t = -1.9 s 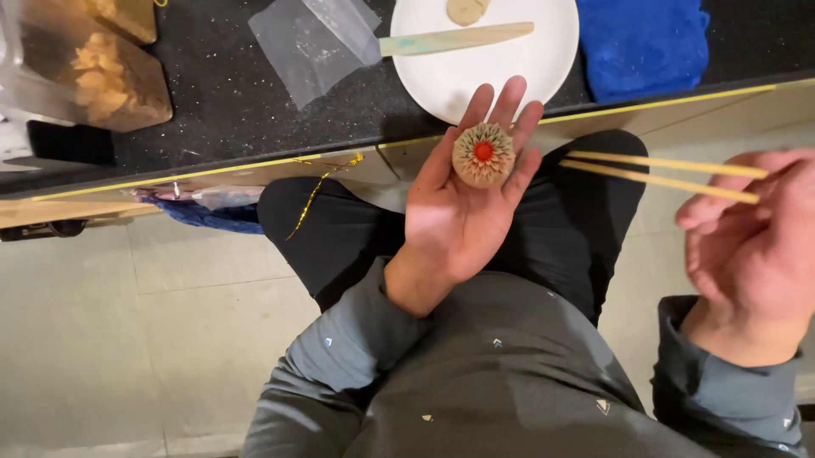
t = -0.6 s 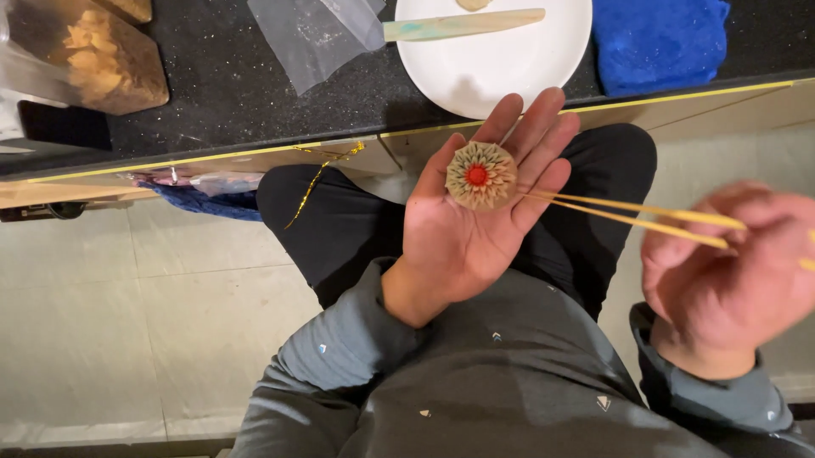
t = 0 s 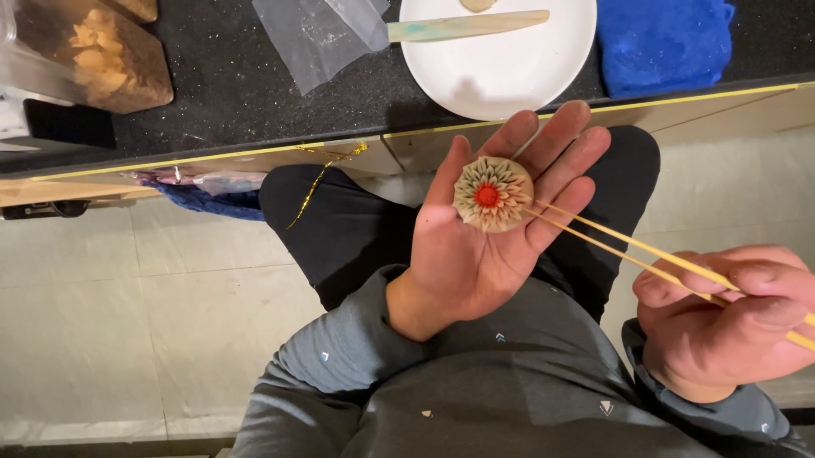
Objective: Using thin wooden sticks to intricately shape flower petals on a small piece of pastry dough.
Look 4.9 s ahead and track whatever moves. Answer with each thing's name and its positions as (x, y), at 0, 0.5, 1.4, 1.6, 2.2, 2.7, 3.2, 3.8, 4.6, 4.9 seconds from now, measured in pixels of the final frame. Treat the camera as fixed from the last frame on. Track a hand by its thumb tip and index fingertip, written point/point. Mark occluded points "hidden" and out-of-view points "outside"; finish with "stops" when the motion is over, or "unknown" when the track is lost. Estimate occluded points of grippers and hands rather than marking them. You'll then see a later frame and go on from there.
flower-shaped pastry with red center: (493, 193) (494, 197) (494, 196) (492, 197) (479, 186) (467, 182) (488, 188) (485, 195) stops
pair of thin wooden sticks: (681, 271) (679, 270) (675, 268) (675, 268) (688, 267) (688, 254) (698, 252) (678, 256) (669, 251) (669, 251)
left hand: (465, 138)/(534, 123) (468, 139)/(534, 124) (468, 140)/(531, 123) (469, 140)/(528, 124) (451, 132)/(507, 110) (422, 132)/(486, 102) (453, 130)/(516, 107) (463, 136)/(511, 121) stops
right hand: (772, 290)/(745, 274) (722, 257)/(738, 278) (753, 269)/(727, 268) (762, 288)/(729, 266) (711, 259)/(740, 303) (777, 259)/(737, 250) (788, 251)/(754, 247) (776, 262)/(737, 255) (756, 255)/(720, 239) (757, 253)/(719, 237)

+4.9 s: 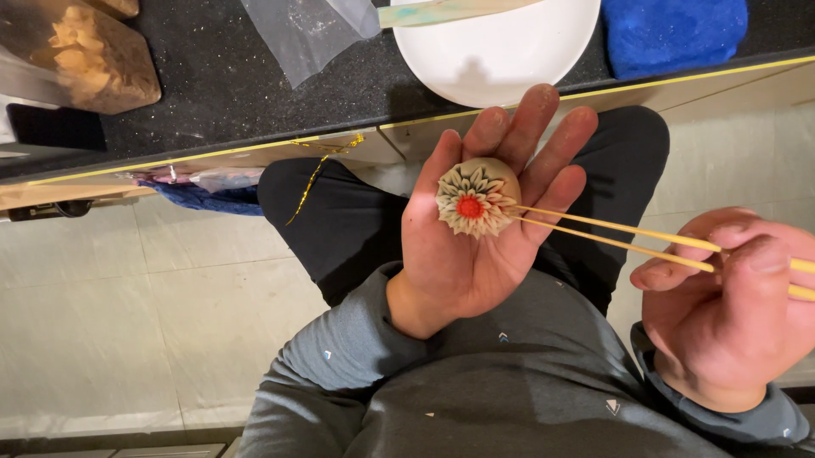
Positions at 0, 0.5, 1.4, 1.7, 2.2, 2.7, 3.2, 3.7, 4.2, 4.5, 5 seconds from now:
flower-shaped pastry with red center: (478, 197) (479, 197) (479, 195) (479, 195) (474, 200) (474, 200) (475, 198) (459, 165) (470, 143) (481, 169) (493, 177)
pair of thin wooden sticks: (675, 248) (674, 249) (674, 252) (674, 252) (674, 254) (675, 253) (675, 254) (790, 120) (772, 135) (677, 140) (789, 213)
left hand: (452, 135)/(501, 115) (455, 134)/(500, 115) (455, 129)/(501, 109) (455, 129)/(501, 109) (446, 134)/(498, 116) (448, 131)/(501, 117) (449, 132)/(504, 115) (409, 115)/(481, 97) (430, 117)/(482, 82) (447, 127)/(517, 99) (475, 136)/(542, 108)
right hand: (770, 250)/(729, 232) (763, 251)/(725, 240) (757, 258)/(723, 254) (755, 256)/(722, 255) (765, 256)/(727, 246) (769, 259)/(736, 251) (764, 260)/(737, 251) outside (779, 112)/(769, 120) (662, 134)/(668, 122) outside

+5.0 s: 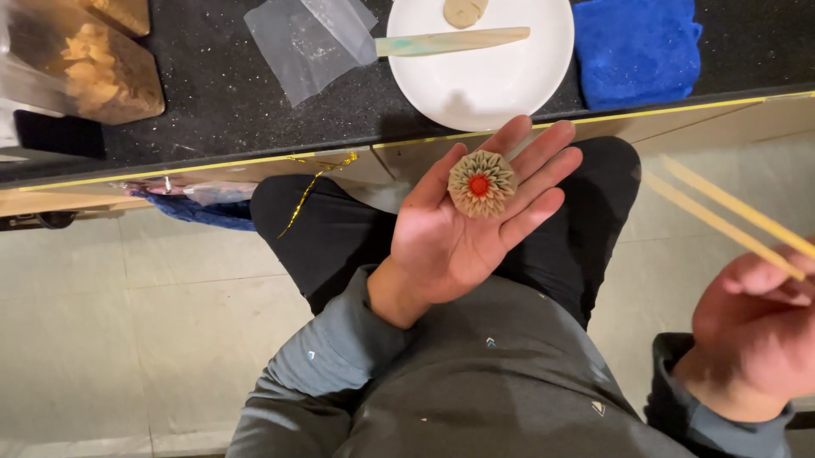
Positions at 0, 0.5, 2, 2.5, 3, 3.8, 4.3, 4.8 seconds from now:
flower-shaped pastry with red center: (481, 183) (483, 196) (480, 199) (479, 200) (468, 199) stops
pair of thin wooden sticks: (745, 225) (651, 288) (645, 286) (647, 288) (650, 275) (645, 272) stops
left hand: (465, 147)/(525, 123) (466, 155)/(518, 135) (468, 157)/(515, 133) (468, 157)/(512, 130) (457, 160)/(496, 130) (458, 159)/(499, 133) (458, 157)/(496, 131) (453, 155)/(485, 137)
right hand: outside/(786, 274) (722, 316)/(706, 291) (707, 306)/(692, 290) (707, 305)/(687, 289) (727, 282)/(694, 280) (714, 276)/(682, 266) (703, 269)/(675, 260) (684, 270)/(672, 264)

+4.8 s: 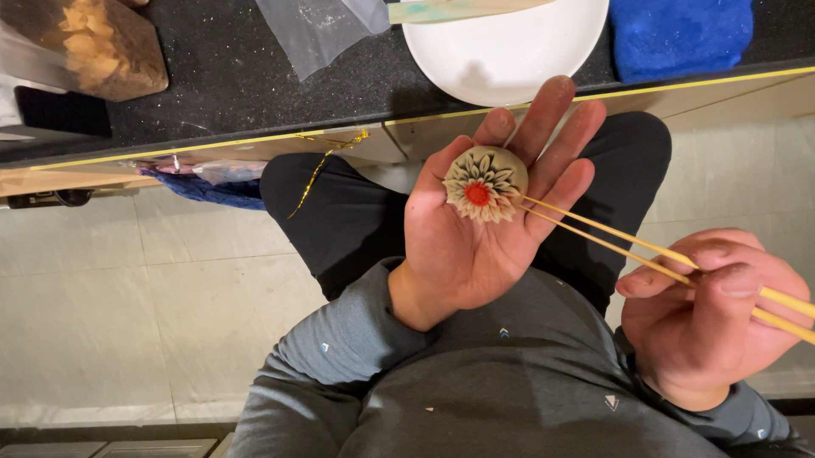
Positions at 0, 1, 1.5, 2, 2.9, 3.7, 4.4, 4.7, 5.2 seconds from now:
flower-shaped pastry with red center: (485, 184) (486, 187) (486, 189) (488, 189) (485, 186) (469, 158) (491, 153) (491, 163) (509, 198)
pair of thin wooden sticks: (672, 265) (672, 267) (673, 268) (675, 271) (678, 267) (776, 131) (670, 149) (779, 215) (709, 296)
left hand: (470, 135)/(508, 116) (473, 137)/(505, 125) (475, 138)/(505, 127) (473, 140)/(512, 124) (471, 135)/(514, 117) (439, 121)/(486, 88) (461, 119)/(523, 92) (461, 120)/(533, 105) (480, 138)/(567, 147)
right hand: (726, 265)/(712, 258) (732, 265)/(710, 260) (733, 271)/(713, 266) (743, 273)/(719, 273) (746, 272)/(719, 273) outside/(800, 127) (653, 143)/(658, 132) (783, 204)/(771, 210) (737, 300)/(781, 323)

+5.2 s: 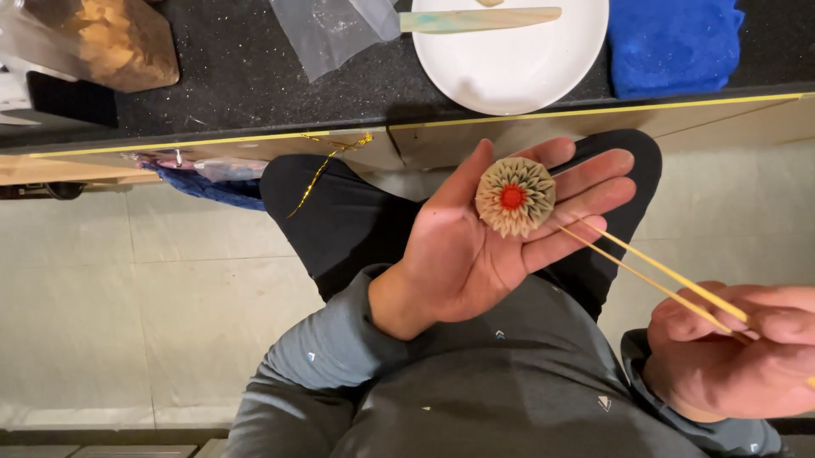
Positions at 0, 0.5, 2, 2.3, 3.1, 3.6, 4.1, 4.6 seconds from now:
pair of thin wooden sticks: (698, 300) (685, 305) (683, 302) (691, 283) (681, 272) (676, 265) stops
left hand: (489, 140)/(570, 150) (491, 142)/(566, 150) (488, 143)/(557, 138) (486, 147)/(541, 135) (485, 147)/(538, 136) stops
right hand: (723, 304)/(764, 326) (773, 327)/(732, 320) (766, 326)/(731, 314) (782, 295)/(735, 287) (760, 278)/(713, 267) (745, 270)/(700, 268) (739, 265)/(715, 254) (741, 267)/(701, 274)

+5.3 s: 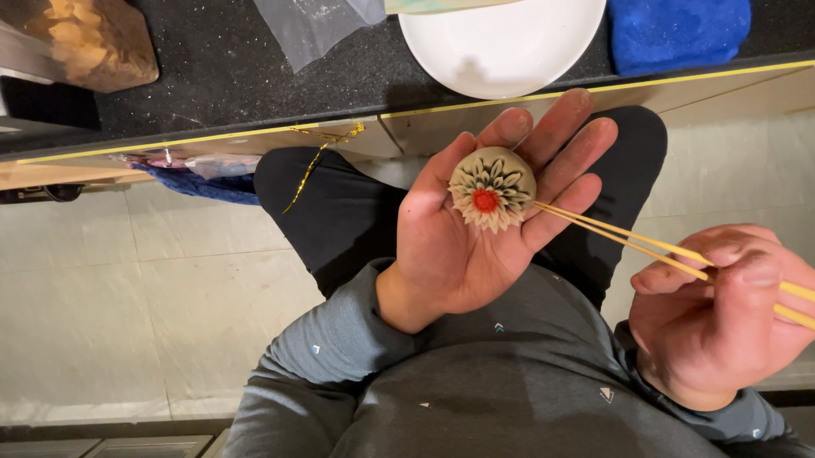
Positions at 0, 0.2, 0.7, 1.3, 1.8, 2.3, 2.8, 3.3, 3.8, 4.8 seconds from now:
flower-shaped pastry with red center: (492, 188) (493, 188) (494, 189) (495, 187) (495, 185) (470, 149) (489, 144) (496, 168) (511, 194) (509, 193)
pair of thin wooden sticks: (681, 258) (681, 259) (687, 261) (687, 264) (687, 263) (778, 129) (797, 140) (778, 197) (704, 284) (695, 284)
left hand: (472, 136)/(525, 124) (473, 136)/(530, 124) (475, 136)/(535, 120) (475, 135)/(534, 122) (476, 133)/(536, 117) (434, 121)/(492, 89) (452, 110)/(511, 83) (473, 124)/(542, 97) (490, 143)/(574, 136) (489, 144)/(568, 133)
right hand: (759, 264)/(716, 260) (757, 265)/(721, 262) (761, 266)/(728, 256) (772, 272)/(731, 266) (775, 271)/(736, 263) (786, 106)/(775, 111) outside/(798, 119) outside/(793, 204) (713, 271)/(766, 310) (787, 310)/(753, 287)

